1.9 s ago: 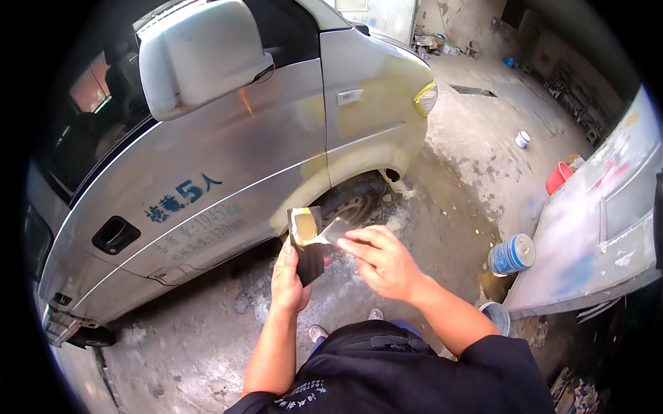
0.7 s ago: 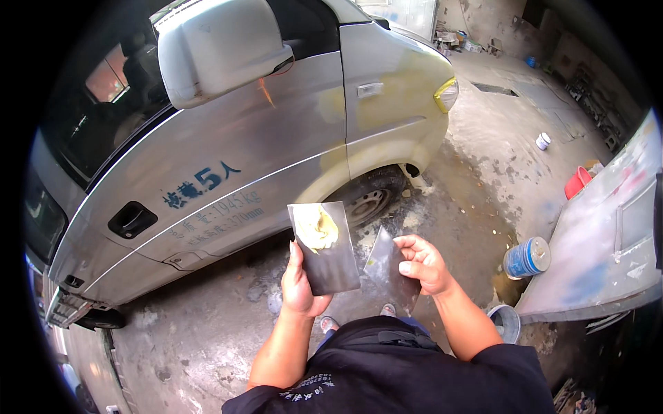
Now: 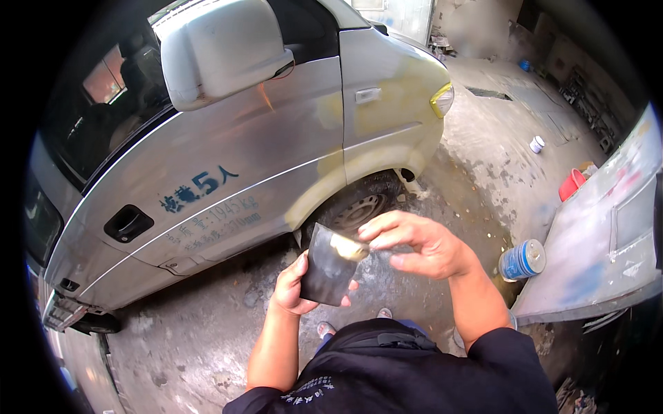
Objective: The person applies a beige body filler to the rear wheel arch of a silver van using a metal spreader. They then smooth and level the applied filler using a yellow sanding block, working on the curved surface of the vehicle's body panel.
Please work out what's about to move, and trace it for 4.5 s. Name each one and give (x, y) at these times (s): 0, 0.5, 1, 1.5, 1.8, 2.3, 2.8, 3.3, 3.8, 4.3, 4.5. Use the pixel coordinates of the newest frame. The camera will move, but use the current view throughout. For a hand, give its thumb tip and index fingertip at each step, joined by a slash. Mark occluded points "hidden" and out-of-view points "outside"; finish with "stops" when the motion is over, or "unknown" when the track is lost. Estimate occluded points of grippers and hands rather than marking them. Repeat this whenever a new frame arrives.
metal spreader blade: (330, 266) (327, 237) (331, 265) (331, 235) (345, 242) (333, 240) (326, 249) (327, 238) (330, 261) (320, 239) (325, 244)
metal spreader blade: (363, 243) (341, 225) (352, 232) (372, 266) (379, 225) (356, 193) (357, 224) (379, 257) (359, 239) (370, 264) (366, 246)
left hand: (299, 254)/(341, 244) (310, 239)/(325, 217) (302, 246)/(345, 233) (301, 239)/(331, 215) (338, 252)/(349, 236) (308, 238)/(332, 220) (300, 238)/(330, 225) (299, 239)/(330, 215) (297, 249)/(339, 238) (295, 239)/(325, 216) (309, 244)/(331, 221)
right hand: (391, 263)/(373, 246) (359, 255)/(341, 235) (386, 250)/(356, 238) (384, 262)/(375, 239) (394, 223)/(384, 196) (377, 223)/(363, 202) (385, 249)/(361, 231) (392, 255)/(384, 230) (383, 256)/(360, 241) (379, 262)/(371, 240) (376, 245)/(368, 224)

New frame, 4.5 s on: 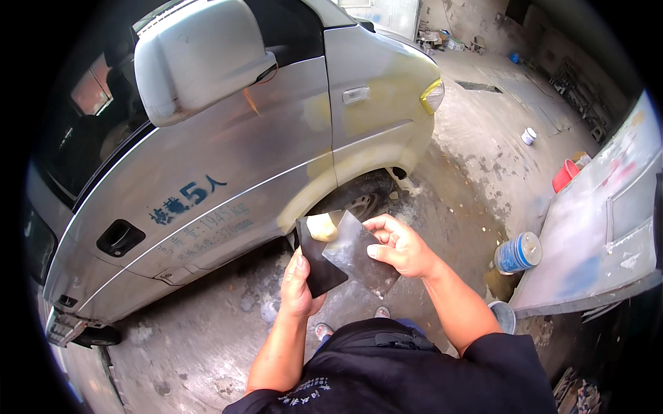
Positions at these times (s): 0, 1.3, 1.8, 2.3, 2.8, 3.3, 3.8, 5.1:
metal spreader blade: (317, 256) (312, 238) (324, 274) (325, 256) (323, 252) (327, 279) (310, 244) (323, 277)
metal spreader blade: (359, 255) (324, 230) (358, 225) (375, 252) (357, 259) (341, 245) (335, 213) (358, 258)
left hand: (301, 257)/(322, 230) (303, 251)/(313, 223) (284, 263)/(332, 245) (287, 250)/(319, 230) (321, 265)/(330, 228) (290, 269)/(335, 254) (298, 248)/(304, 223) (290, 269)/(332, 252)
right hand: (370, 253)/(361, 231) (352, 259)/(332, 240) (393, 241)/(375, 226) (382, 246)/(374, 226) (361, 254)/(355, 234) (371, 267)/(343, 255) (359, 243)/(342, 221) (378, 272)/(359, 259)

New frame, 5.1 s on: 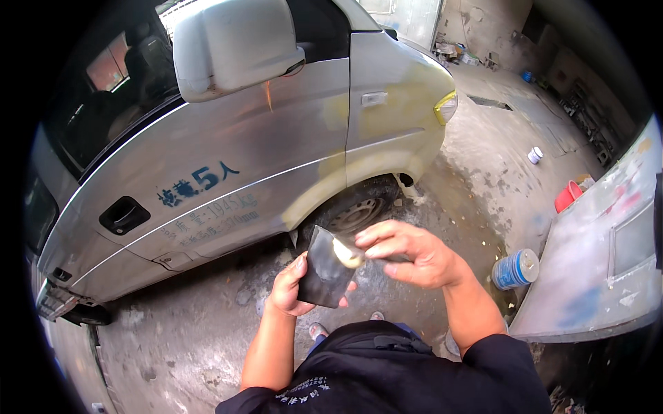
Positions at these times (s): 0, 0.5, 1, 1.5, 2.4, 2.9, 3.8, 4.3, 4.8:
metal spreader blade: (329, 269) (320, 244) (319, 277) (325, 237) (320, 243) (325, 271) (327, 271) (322, 243) (334, 273)
metal spreader blade: (368, 250) (337, 241) (338, 237) (353, 273) (341, 232) (341, 232) (359, 253) (346, 232) (350, 230)
left hand: (299, 258)/(340, 246) (304, 244)/(319, 222) (291, 257)/(331, 246) (302, 260)/(329, 227) (303, 242)/(314, 221) (293, 251)/(337, 242) (302, 254)/(341, 247) (308, 243)/(321, 221) (302, 252)/(347, 245)
right hand: (386, 266)/(370, 250) (360, 263)/(342, 243) (374, 258)/(343, 252) (363, 270)/(355, 248) (362, 259)/(346, 240) (374, 253)/(345, 244) (386, 261)/(370, 245) (367, 255)/(352, 236) (382, 253)/(356, 243)

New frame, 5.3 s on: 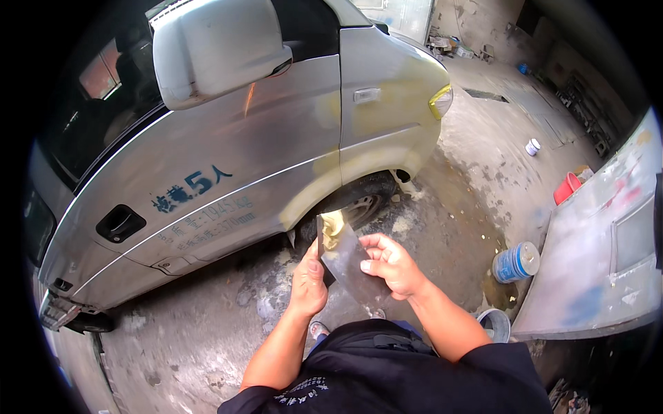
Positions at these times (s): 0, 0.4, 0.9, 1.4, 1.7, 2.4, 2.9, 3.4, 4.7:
metal spreader blade: (326, 238) (328, 276) (321, 259) (320, 259) (334, 259) (318, 256) (345, 277) (344, 276) (341, 262)
metal spreader blade: (354, 269) (353, 256) (366, 289) (367, 277) (365, 257) (385, 209) (393, 234) (375, 259) (375, 243)
left hand: (315, 261)/(330, 229) (298, 263)/(340, 252) (312, 264)/(319, 233) (308, 268)/(322, 236) (335, 272)/(342, 255) (294, 255)/(321, 232) (334, 280)/(342, 253) (334, 278)/(338, 253) (328, 266)/(343, 250)
right hand: (364, 264)/(358, 242) (379, 272)/(360, 259) (381, 280)/(368, 257) (377, 271)/(371, 251) (372, 250)/(364, 229) (396, 240)/(386, 216) (409, 255)/(398, 215) (397, 271)/(372, 256) (390, 239)/(380, 213)

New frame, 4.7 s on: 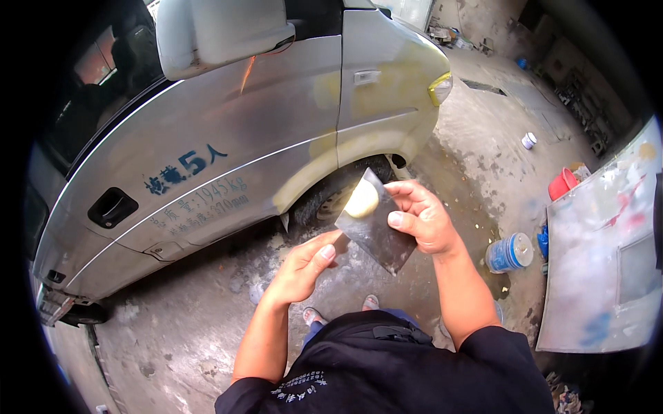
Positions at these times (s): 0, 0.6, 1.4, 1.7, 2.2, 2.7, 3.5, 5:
metal spreader blade: (340, 242) (332, 264) (313, 275) (281, 284) (319, 274) (331, 263) (243, 265) (282, 249)
metal spreader blade: (376, 221) (365, 226) (323, 235) (285, 247) (318, 244) (333, 234) (230, 237) (272, 241)
yellow sanding block: hidden hidden hidden hidden hidden hidden (396, 295) (305, 219)
left hand: (326, 246)/(341, 229) (300, 250)/(341, 241) (281, 268)/(327, 263) (252, 280)/(293, 274) (298, 273)/(320, 271) (321, 271)/(333, 260) (237, 269)/(238, 251) (279, 258)/(275, 246)
right hand: (391, 217)/(381, 191) (391, 245)/(362, 236) (378, 248)/(381, 247) (409, 378)/(409, 378) (404, 356)/(402, 356) (408, 357)/(406, 356) (395, 309)/(408, 289) (311, 223)/(304, 217)

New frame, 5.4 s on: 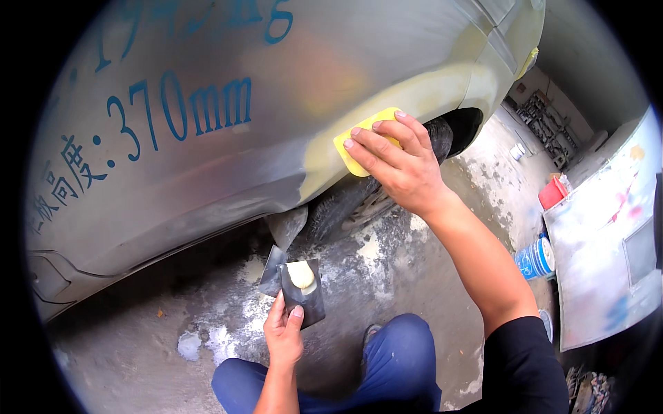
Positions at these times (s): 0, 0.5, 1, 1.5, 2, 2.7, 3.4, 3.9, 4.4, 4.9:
metal spreader blade: (304, 293) (301, 289) (302, 288) (298, 289) (296, 291) (286, 289) (280, 290) (288, 269) (282, 268) (289, 267)
metal spreader blade: (273, 271) (272, 268) (274, 266) (268, 266) (266, 267) (255, 267) (249, 267) (250, 244) (239, 246) (249, 241)
yellow sanding block: (368, 142) (349, 136) (350, 133) (347, 166) (354, 188) (330, 202) (325, 210) (352, 257) (356, 269) (348, 261)
left hand: (299, 308)/(286, 283) (296, 304)/(283, 281) (297, 303)/(285, 280) (294, 303)/(282, 279) (292, 305)/(281, 281) (283, 304)/(271, 281) (279, 304)/(266, 279) (286, 289)/(272, 259) (285, 287)/(267, 257) (291, 288)/(273, 258)
right hand: (370, 161)/(353, 145) (351, 156)/(335, 141) (349, 150)/(336, 135) (346, 183)/(335, 165) (356, 201)/(345, 183) (343, 209)/(330, 190) (339, 221)/(328, 201) (356, 264)/(350, 242) (360, 282)/(348, 266) (360, 280)/(339, 271)

